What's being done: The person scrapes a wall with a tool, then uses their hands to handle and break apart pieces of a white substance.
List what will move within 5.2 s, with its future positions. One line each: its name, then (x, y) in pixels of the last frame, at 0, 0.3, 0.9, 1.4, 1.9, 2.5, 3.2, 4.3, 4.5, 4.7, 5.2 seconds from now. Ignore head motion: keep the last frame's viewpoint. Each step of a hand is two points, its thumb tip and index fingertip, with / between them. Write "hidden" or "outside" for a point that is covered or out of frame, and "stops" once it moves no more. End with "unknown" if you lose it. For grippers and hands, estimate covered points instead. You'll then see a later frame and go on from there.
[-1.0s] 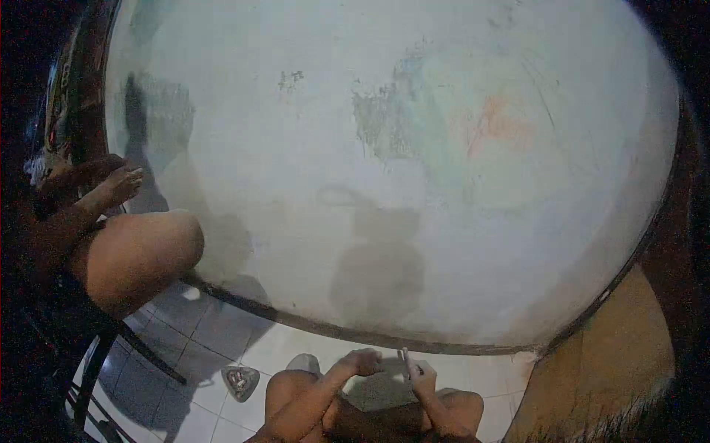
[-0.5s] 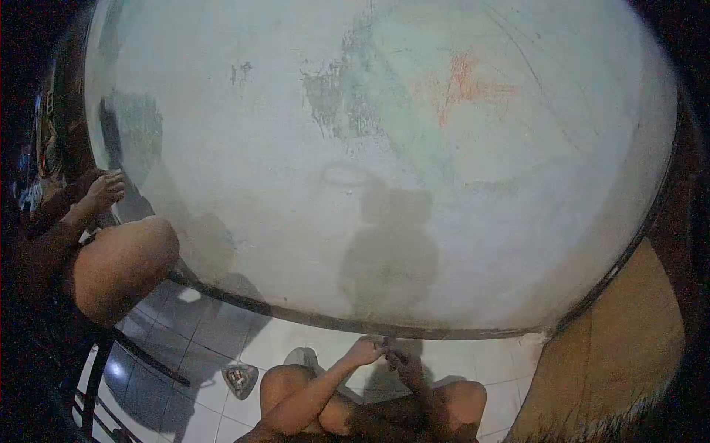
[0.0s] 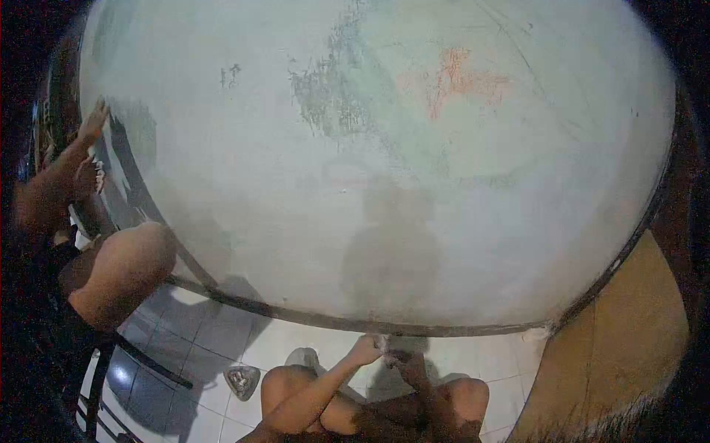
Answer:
small metal scraper tool: (387, 353) (389, 350) (392, 349) (448, 203) (441, 165) (438, 123) (442, 183) (423, 159) (428, 190) (411, 130) (427, 135)
left hand: (388, 349)/(381, 345) (389, 349)/(382, 344) (390, 347)/(383, 347) (388, 348)/(382, 346) (384, 360)/(387, 355) (384, 370)/(390, 360) (378, 372)/(380, 364) (375, 374)/(375, 363) (370, 376)/(376, 365) (368, 378)/(372, 367) (375, 369)/(375, 358)
right hand: (388, 359)/(388, 354) (387, 357)/(387, 356) (391, 359)/(392, 353) (451, 213)/(459, 205) (444, 177)/(445, 172) (448, 145)/(447, 129) (450, 198)/(449, 184) (433, 184)/(433, 164) (435, 200)/(435, 189) (421, 149)/(419, 135) (435, 158)/(437, 144)

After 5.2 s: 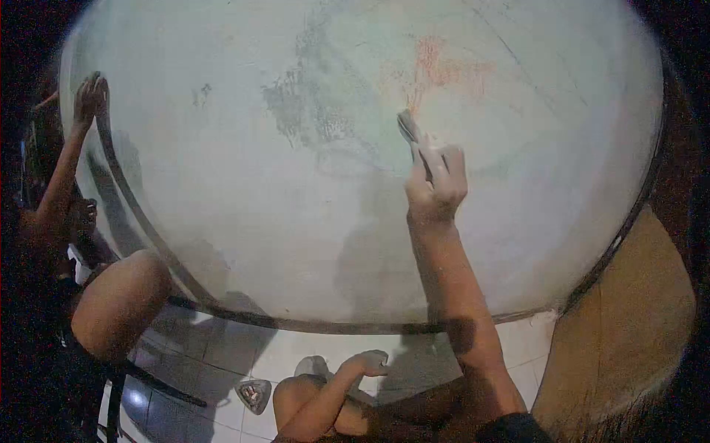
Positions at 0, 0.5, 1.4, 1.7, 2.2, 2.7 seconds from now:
small metal scraper tool: (414, 136) (413, 154) (474, 251) (474, 253) (472, 267) (465, 288)
left hand: (383, 372)/(382, 361) (387, 369)/(382, 361) (389, 368)/(384, 358) (387, 368)/(383, 359) (389, 369)/(384, 360) (410, 346)/(411, 339)
right hand: (424, 160)/(424, 146) (425, 170)/(425, 159) (477, 260)/(471, 256) (474, 264)/(465, 257) (478, 272)/(464, 257) (459, 302)/(459, 287)

